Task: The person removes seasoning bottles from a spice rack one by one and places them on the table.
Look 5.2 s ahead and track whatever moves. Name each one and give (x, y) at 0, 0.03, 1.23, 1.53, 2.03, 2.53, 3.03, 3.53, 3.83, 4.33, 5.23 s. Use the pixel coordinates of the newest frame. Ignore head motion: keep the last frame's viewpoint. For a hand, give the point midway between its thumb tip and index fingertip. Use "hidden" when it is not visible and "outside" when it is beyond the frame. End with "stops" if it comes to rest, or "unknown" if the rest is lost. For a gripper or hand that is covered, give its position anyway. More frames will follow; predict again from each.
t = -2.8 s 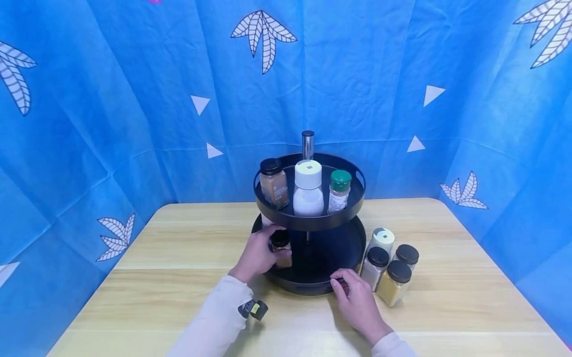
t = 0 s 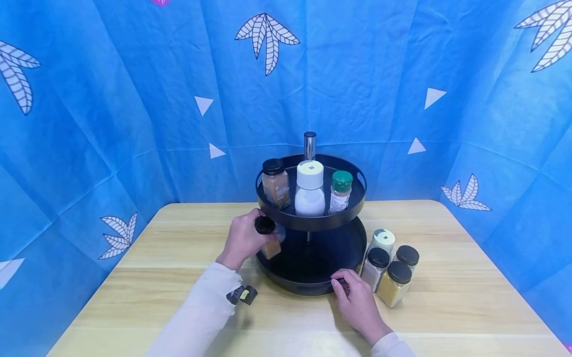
small black-lidded jar of tan spice: (267, 237) (267, 237) (250, 231) (245, 231) (237, 233) (232, 237) (233, 242) (234, 244) stops
left hand: (269, 229) (269, 228) (251, 219) (247, 219) (238, 220) (233, 224) (232, 230) (233, 232) (233, 234) (233, 236) (234, 230)
right hand: (329, 282) (329, 282) (329, 283) (329, 283) (329, 282) (329, 283) (329, 282) (327, 284) (326, 283) (310, 291) (300, 295)

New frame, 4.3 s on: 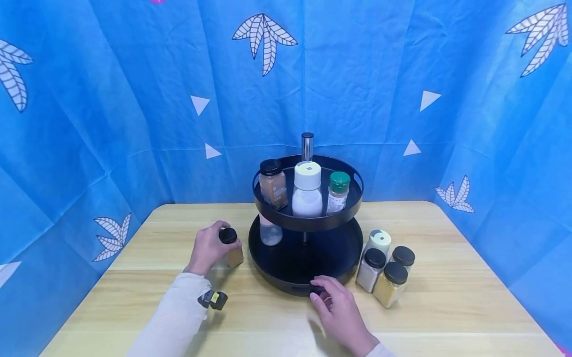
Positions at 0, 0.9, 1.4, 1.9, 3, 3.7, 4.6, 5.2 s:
pink-capped seasoning bottle: (271, 230) (271, 230) (271, 230) (278, 249) (277, 250) (275, 248) (267, 246) (263, 243)
left hand: (230, 237) (231, 230) (241, 219) (272, 233) (274, 237) (272, 233) (263, 229) (260, 225)
right hand: (308, 291) (297, 296) (331, 281) stops

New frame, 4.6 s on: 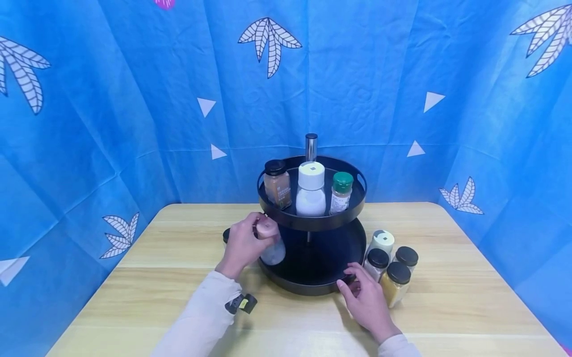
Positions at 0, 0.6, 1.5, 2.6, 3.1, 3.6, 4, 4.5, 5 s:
pink-capped seasoning bottle: (271, 243) (267, 239) (255, 240) (240, 248) (240, 254) (240, 260) (241, 262) stops
left hand: (267, 229) (264, 225) (252, 226) (234, 235) (236, 241) (238, 246) (238, 249) stops

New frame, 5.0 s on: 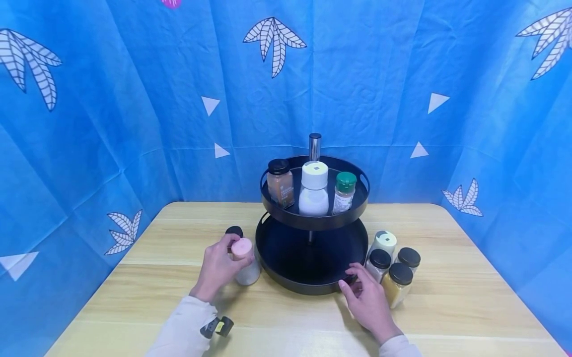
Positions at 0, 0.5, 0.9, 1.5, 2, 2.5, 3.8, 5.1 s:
large black-lidded jar of brown spice: (281, 183) (281, 183) (281, 183) (281, 183) (280, 183) (280, 180) (278, 176) (271, 170)
left hand: (242, 250) (242, 249) (239, 225) (275, 174) (277, 171) (276, 168) (275, 161) (268, 156)

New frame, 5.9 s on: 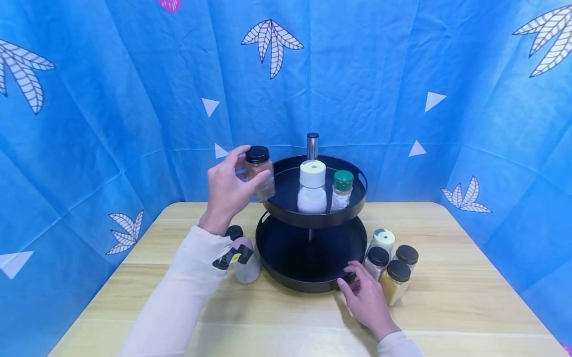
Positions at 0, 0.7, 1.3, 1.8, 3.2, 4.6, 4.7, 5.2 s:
large black-lidded jar of brown spice: (260, 174) (248, 177) (237, 186) (232, 190) (217, 207) (207, 227) (208, 230) (210, 238)
left hand: (255, 159) (243, 163) (232, 172) (225, 176) (207, 193) (199, 217) (199, 220) (202, 227)

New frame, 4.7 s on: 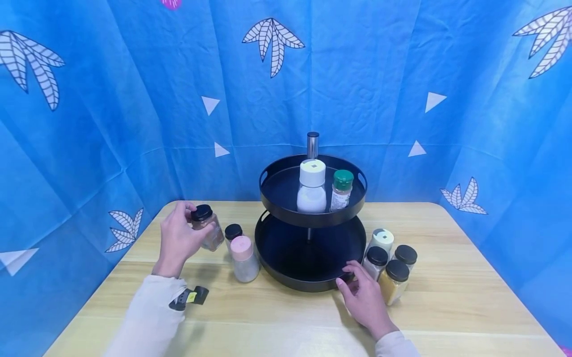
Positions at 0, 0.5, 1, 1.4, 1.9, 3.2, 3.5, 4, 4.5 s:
large black-lidded jar of brown spice: (207, 227) (209, 236) (213, 245) (217, 250) (220, 253) (213, 252) stops
left hand: (198, 218) (202, 225) (207, 235) (210, 240) (212, 245) (211, 222) (235, 208) (287, 193) (306, 178)

